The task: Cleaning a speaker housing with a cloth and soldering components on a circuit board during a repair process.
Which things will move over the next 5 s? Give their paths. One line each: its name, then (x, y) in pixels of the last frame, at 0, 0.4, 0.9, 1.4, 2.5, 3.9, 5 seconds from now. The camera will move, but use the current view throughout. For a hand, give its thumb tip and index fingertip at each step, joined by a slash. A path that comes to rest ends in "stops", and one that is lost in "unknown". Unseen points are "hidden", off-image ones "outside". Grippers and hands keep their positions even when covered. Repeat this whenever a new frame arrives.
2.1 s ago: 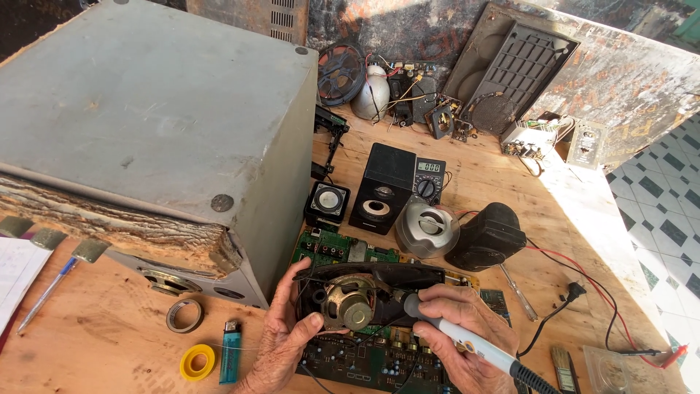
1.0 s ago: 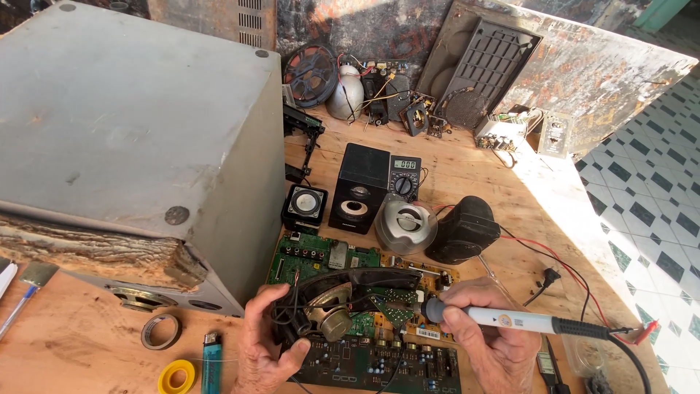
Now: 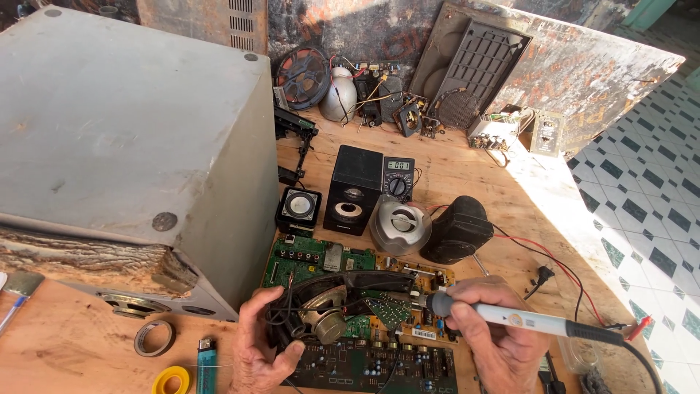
white and grey soldering iron: (494, 314) (466, 313) (483, 314) (483, 309) (489, 306) (494, 306) (493, 325)
right hand: (460, 307)/(457, 298) (432, 307)/(430, 302) (446, 306)/(444, 299) (454, 303)/(451, 294) (457, 298)/(453, 289) (462, 296)/(460, 287) (455, 313)/(454, 306)

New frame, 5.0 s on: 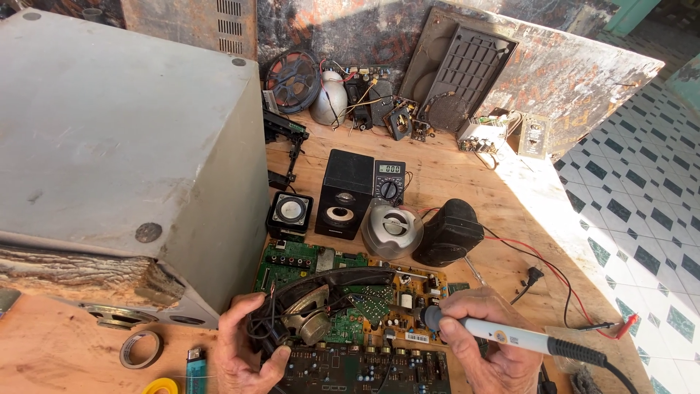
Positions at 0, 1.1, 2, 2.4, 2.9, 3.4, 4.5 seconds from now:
white and grey soldering iron: (486, 329) (478, 326) (468, 324) (468, 323) (461, 325) (484, 333) (461, 332)
right hand: (448, 318)/(447, 310) (443, 312)/(443, 305) (435, 313)/(434, 308) (433, 311)/(434, 304) (427, 311)/(427, 306) (446, 318)/(447, 310) (423, 316)/(426, 313)

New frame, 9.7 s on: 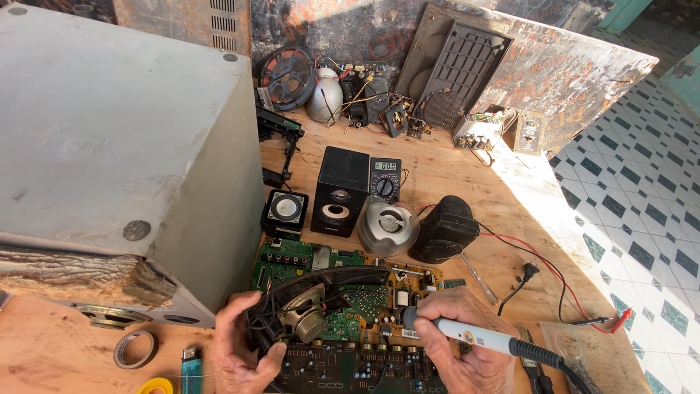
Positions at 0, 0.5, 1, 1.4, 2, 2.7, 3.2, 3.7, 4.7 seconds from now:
white and grey soldering iron: (456, 331) (458, 330) (463, 331) (467, 332) (476, 340) (462, 335) (458, 332) (454, 330) (446, 329)
right hand: (419, 314)/(421, 316) (421, 313)/(422, 317) (424, 314)/(427, 317) (429, 316)/(431, 315) (436, 323)/(437, 320) (423, 319)/(426, 319) (421, 317)/(424, 315) (419, 314)/(419, 314) (411, 316)/(409, 317)

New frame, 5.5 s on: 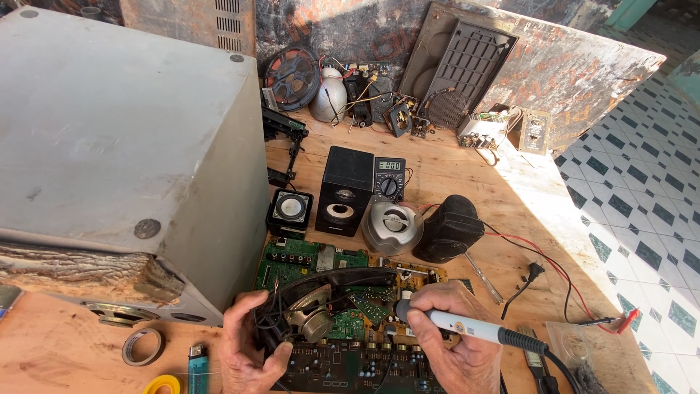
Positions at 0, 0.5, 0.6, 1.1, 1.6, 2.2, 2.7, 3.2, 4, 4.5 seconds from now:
white and grey soldering iron: (446, 321) (453, 326) (447, 325) (439, 323) (456, 322) (474, 330) (467, 330) (473, 328) (479, 329) (466, 327)
right hand: (415, 310)/(413, 306) (418, 313)/(418, 309) (415, 314)/(413, 309) (406, 312)/(404, 308) (416, 316)/(417, 310) (437, 316)/(437, 315) (431, 319)/(430, 319) (437, 315)/(436, 315) (443, 316)/(442, 316) (430, 314)/(431, 318)

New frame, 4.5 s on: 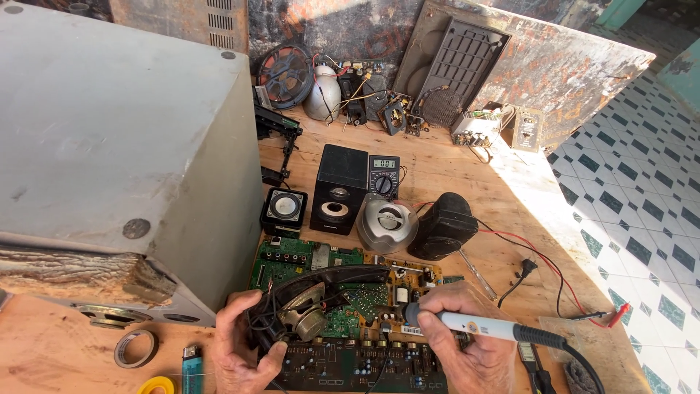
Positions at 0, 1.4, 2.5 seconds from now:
white and grey soldering iron: (458, 322) (475, 322) outside
right hand: (422, 309)/(424, 313) (439, 311)/(436, 310) (689, 348)/(672, 339)

